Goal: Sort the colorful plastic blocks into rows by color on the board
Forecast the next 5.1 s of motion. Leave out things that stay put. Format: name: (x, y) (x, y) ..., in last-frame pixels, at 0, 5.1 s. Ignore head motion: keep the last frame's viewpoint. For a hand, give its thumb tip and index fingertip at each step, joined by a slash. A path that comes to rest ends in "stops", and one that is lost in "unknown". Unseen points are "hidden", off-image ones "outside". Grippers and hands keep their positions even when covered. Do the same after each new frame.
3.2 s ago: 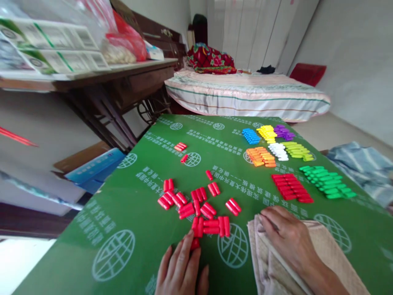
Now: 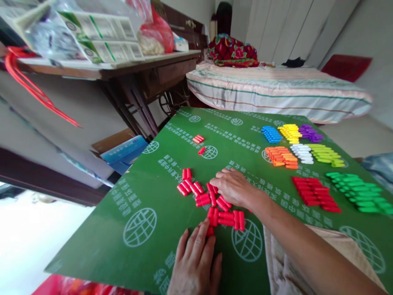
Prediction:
right hand: (221, 187)/(216, 191) (326, 198)/(326, 183)

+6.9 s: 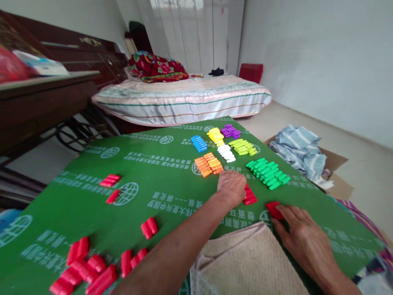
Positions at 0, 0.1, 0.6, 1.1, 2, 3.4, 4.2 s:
small red plastic peg block: hidden hidden (214, 193) (215, 201) (216, 201) (218, 199) (225, 202)
red ridged plastic block: (274, 210) (275, 210) (277, 215) (264, 204) (241, 185) (240, 193) (240, 193)
left hand: (247, 189)/(241, 183) (244, 187)/(239, 183) (212, 200)/(210, 198) (212, 207)/(212, 205) (211, 206)/(213, 202) (215, 205)/(218, 201) (228, 209)/(228, 199)
right hand: (276, 218)/(274, 210) (277, 218)/(275, 210) (288, 223)/(272, 210) unknown

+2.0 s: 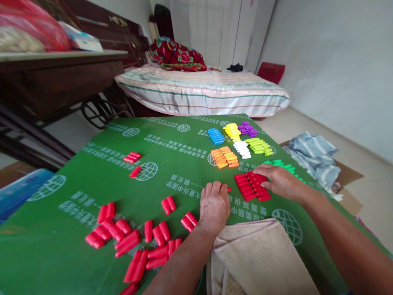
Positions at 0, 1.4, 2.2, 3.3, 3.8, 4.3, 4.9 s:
small red plastic peg block: (229, 190) (233, 188) (243, 191) hidden hidden hidden hidden
left hand: (225, 194)/(226, 191) (230, 193)/(232, 190) (247, 197)/(245, 188) (243, 197)/(244, 198) stops
right hand: (264, 183)/(253, 181) (259, 179)/(253, 171) (243, 198)/(240, 195) (269, 185)/(268, 183) (267, 185)/(269, 187) (251, 202)/(249, 197) (249, 209)/(246, 210)

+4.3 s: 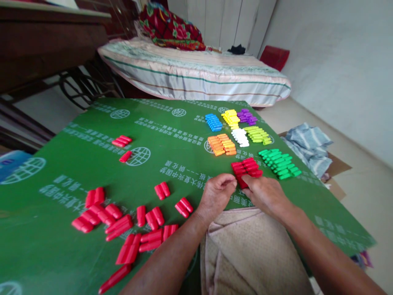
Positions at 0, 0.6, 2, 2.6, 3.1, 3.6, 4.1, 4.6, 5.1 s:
red ridged plastic block: (237, 166) (237, 166) (237, 166) (237, 166) (237, 166) (237, 166) (237, 166) (232, 171) (226, 177)
red ridged plastic block: (243, 182) (240, 187) (245, 196) (254, 190) (262, 184) (262, 183) stops
left hand: (237, 182)/(239, 184) (236, 182)/(238, 183) (251, 195)/(243, 187) (248, 188)/(243, 187) (244, 186)/(241, 185) (243, 186)/(242, 186) (240, 183)/(239, 185) (231, 181)/(232, 183) (223, 172)/(226, 174)
right hand: (245, 190)/(244, 185) (243, 196)/(240, 197) (244, 211)/(253, 193) (253, 202)/(262, 192) (260, 188)/(269, 183) (260, 186)/(269, 182) (261, 186)/(265, 178) (237, 173)/(231, 177) (230, 182)/(228, 167)

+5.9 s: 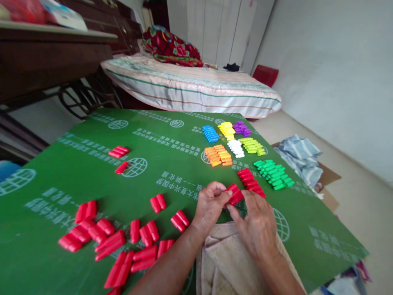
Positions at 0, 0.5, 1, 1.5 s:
red ridged plastic block: (234, 194) (254, 192) stops
right hand: (231, 204)/(240, 193) (252, 185)/(260, 179) (251, 185)/(261, 180) (255, 185)/(266, 179)

